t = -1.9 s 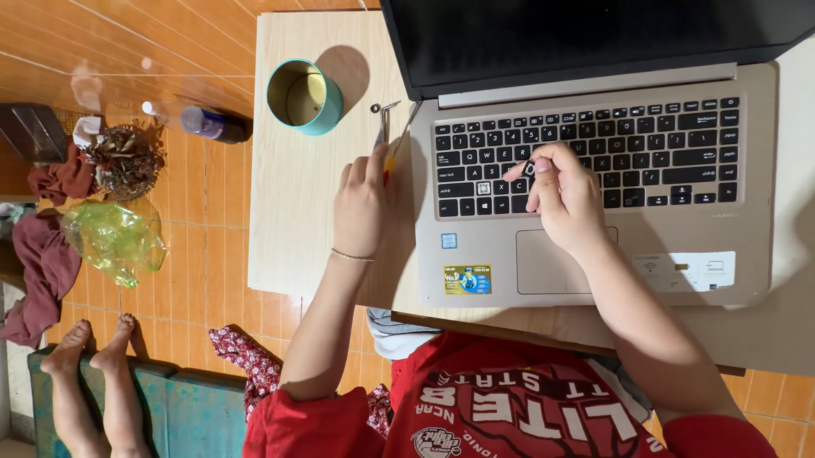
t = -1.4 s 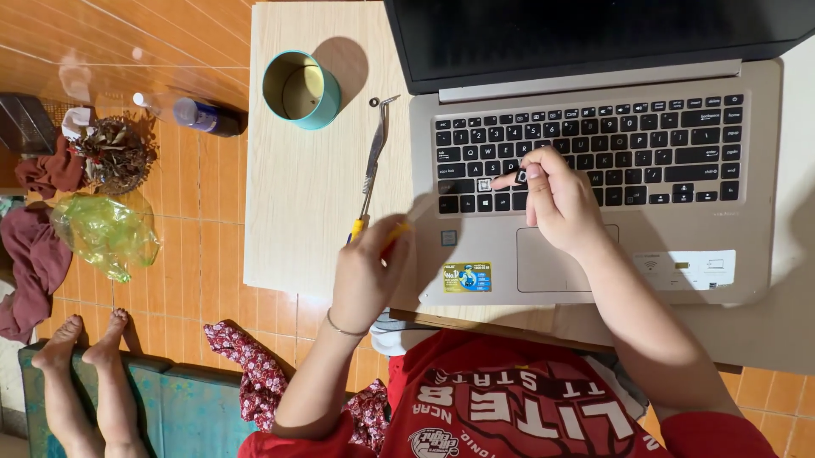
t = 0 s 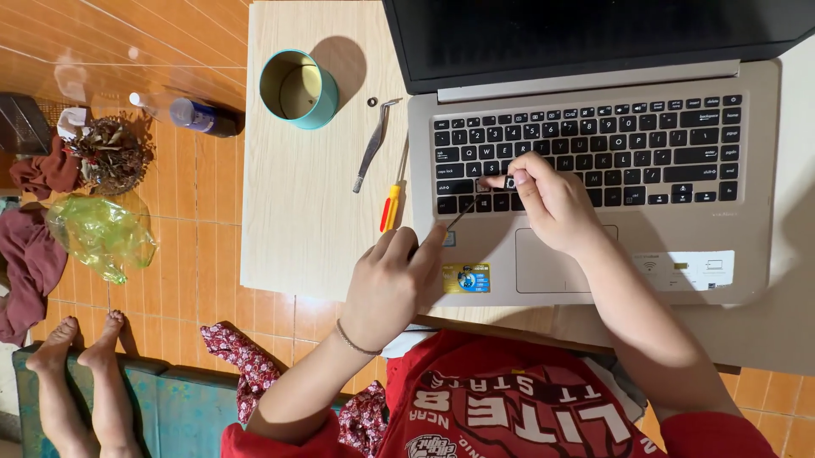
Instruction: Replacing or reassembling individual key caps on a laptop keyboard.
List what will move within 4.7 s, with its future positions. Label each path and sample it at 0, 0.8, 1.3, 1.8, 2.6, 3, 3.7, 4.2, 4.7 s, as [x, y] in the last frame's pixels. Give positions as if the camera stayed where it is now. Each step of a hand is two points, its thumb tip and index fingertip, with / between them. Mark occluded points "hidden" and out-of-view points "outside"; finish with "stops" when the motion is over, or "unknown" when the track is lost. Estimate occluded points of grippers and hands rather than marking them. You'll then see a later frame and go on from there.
yellow and blue screwdriver: [444, 232] [438, 234] [449, 221] [449, 222] [456, 238] [448, 237] [423, 225] [353, 210] [357, 206]
black keycap: [511, 182] [513, 178] [512, 180] [513, 179] [516, 180] [520, 181] [558, 156] [554, 150] [553, 149]
small white key hinge clip: [483, 186] [483, 186] [483, 186] [483, 186] [483, 186] [487, 184] [498, 171] [498, 171] [519, 163]
left hand: [434, 262]/[442, 223] [432, 247]/[434, 222] [446, 232]/[446, 214] [446, 232]/[446, 214] [463, 284]/[450, 231] [435, 268]/[449, 229] [416, 253]/[424, 213] [359, 219]/[345, 191] [517, 195]/[502, 180]
right hand: [515, 173]/[513, 179] [519, 169]/[516, 174] [518, 172]/[516, 178] [519, 171]/[516, 177] [522, 170]/[521, 174] [526, 172]/[522, 183] [565, 153]/[549, 165] [564, 144]/[553, 149] [566, 141]/[556, 142]

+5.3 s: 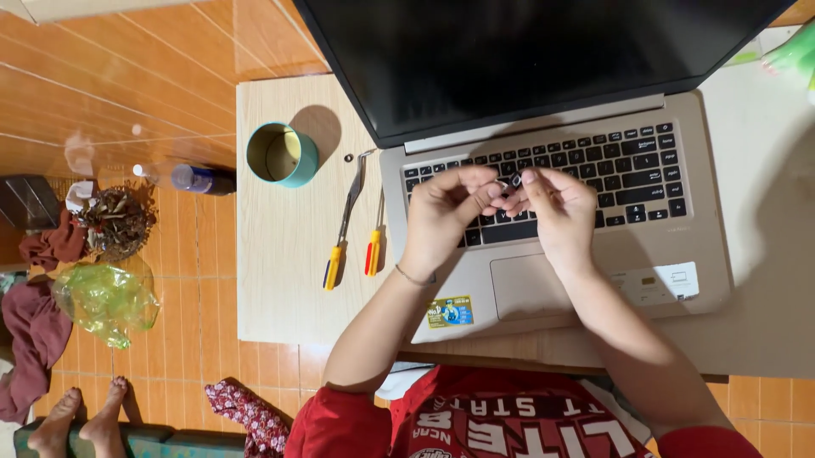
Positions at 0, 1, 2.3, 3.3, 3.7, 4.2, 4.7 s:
black keycap: [516, 181] [508, 186] [507, 195] [518, 192] [516, 197] [543, 221] [614, 223]
small white key hinge clip: [502, 187] [503, 188] [503, 194] [493, 183] [501, 196] [518, 225] [585, 264]
left hand: [492, 190]/[494, 176] [496, 192]/[497, 188] [498, 194]/[495, 190] [485, 190]/[488, 182] [492, 201]/[498, 188] [501, 232]/[504, 212] [565, 270]/[573, 256]
right hand: [527, 175]/[519, 172] [522, 187]/[514, 178] [516, 197]/[509, 192] [532, 192]/[526, 186] [531, 193]/[529, 191] [561, 217]/[552, 210] [631, 219]/[630, 202]

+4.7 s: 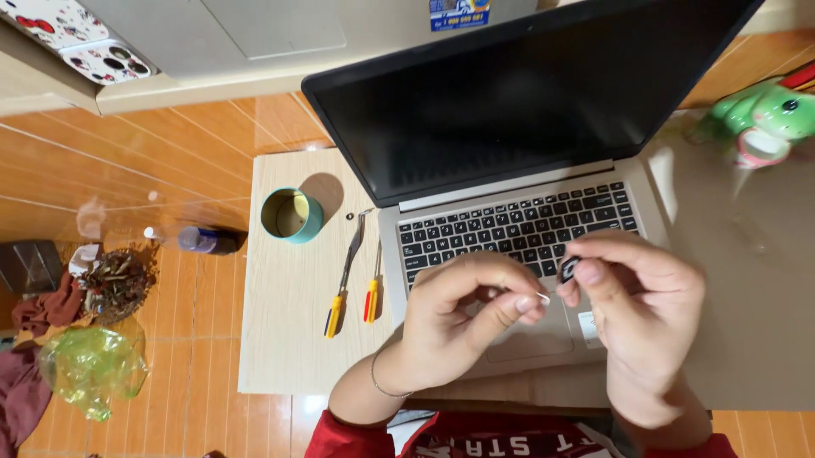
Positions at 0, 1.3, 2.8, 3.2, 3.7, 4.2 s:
black keycap: [569, 268] [556, 263] [533, 269] [530, 270] [532, 272] [537, 273]
small white key hinge clip: [542, 299] [517, 266] [529, 271] [529, 271] [531, 273] [536, 274]
left hand: [528, 305]/[533, 293] [504, 271]/[507, 254] [513, 279]/[515, 267] [512, 276]/[513, 265] [517, 277]/[515, 267] [521, 282]/[515, 269]
right hand: [582, 265]/[579, 251] [575, 266]/[572, 254] [549, 281]/[547, 265] [546, 285]/[548, 267] [541, 287]/[548, 275] [545, 284]/[554, 275]

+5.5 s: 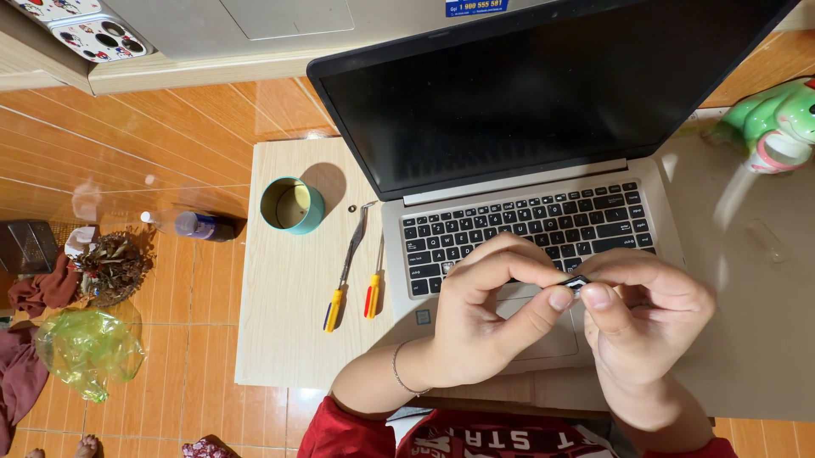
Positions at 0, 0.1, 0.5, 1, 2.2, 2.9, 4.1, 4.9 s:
black keycap: [576, 284] [575, 286] [587, 282] [581, 284] [469, 270] [476, 260] [484, 250] [487, 250]
small white key hinge clip: [576, 285] [575, 287] [587, 284] [580, 287] [464, 271] hidden [448, 267] [449, 265]
left hand: [565, 300]/[561, 292] [564, 303]/[559, 295] [561, 296]/[570, 279] [561, 297]/[566, 286] [467, 283]/[469, 260] [463, 258]/[461, 251] [443, 270]/[438, 265] [448, 266]/[437, 265]
right hand: [590, 286]/[591, 283] [590, 288]/[594, 283] [606, 286]/[604, 286] [594, 291]/[606, 286] [481, 271]/[474, 266] [476, 264]/[473, 256] [472, 271]/[462, 263] [475, 292]/[461, 276]

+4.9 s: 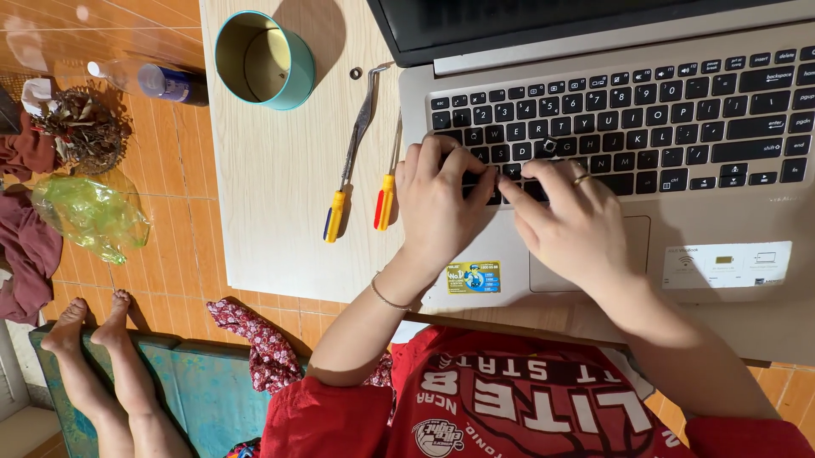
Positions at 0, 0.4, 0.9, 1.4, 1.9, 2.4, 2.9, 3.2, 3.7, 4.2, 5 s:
black keycap: [549, 145] [549, 145] [549, 145] [549, 145] [549, 149] [530, 178] [509, 225] [508, 226] [503, 224] [503, 219] [493, 211]
left hand: [491, 172]/[477, 170] [462, 188]/[474, 168] [472, 215]/[490, 177] [462, 218]/[488, 173] [449, 215]/[476, 172] [509, 228]/[510, 190] [491, 237]/[504, 212] [495, 244]/[502, 217] [493, 236]/[493, 225] [495, 239]/[496, 211] [477, 215]/[480, 206]
right hand: [522, 206]/[508, 185] [520, 212]/[503, 183] [522, 213]/[504, 184] [519, 214]/[505, 185] [543, 173]/[561, 146] [538, 195]/[531, 175] [522, 222]/[516, 220] [521, 226]/[520, 218] [519, 234]/[516, 218] [514, 233]/[514, 221] [521, 217]/[518, 208]

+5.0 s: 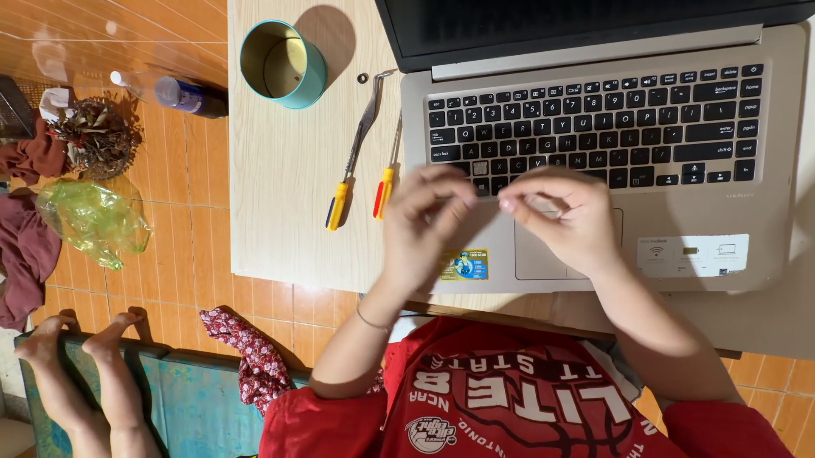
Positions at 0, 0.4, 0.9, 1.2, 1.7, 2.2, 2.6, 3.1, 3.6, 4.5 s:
black keycap: [483, 198] [484, 161] [488, 158] [486, 160] hidden hidden hidden hidden hidden hidden
left hand: [468, 198]/[471, 191] [476, 162]/[474, 157] [481, 157]/[478, 156] [477, 157]/[474, 154] [485, 159]/[464, 156] [483, 167]/[458, 146] [461, 198]/[477, 149] [476, 207]/[480, 165] [462, 204]/[472, 162] [471, 205]/[476, 157]
right hand: [508, 204]/[505, 194] [523, 173]/[512, 163] [522, 179]/[504, 167] [509, 189]/[502, 173] [509, 211]/[503, 168] [512, 212]/[500, 172] [518, 204]/[501, 166] [506, 207]/[504, 179] [523, 195]/[499, 168] [523, 193]/[496, 164]

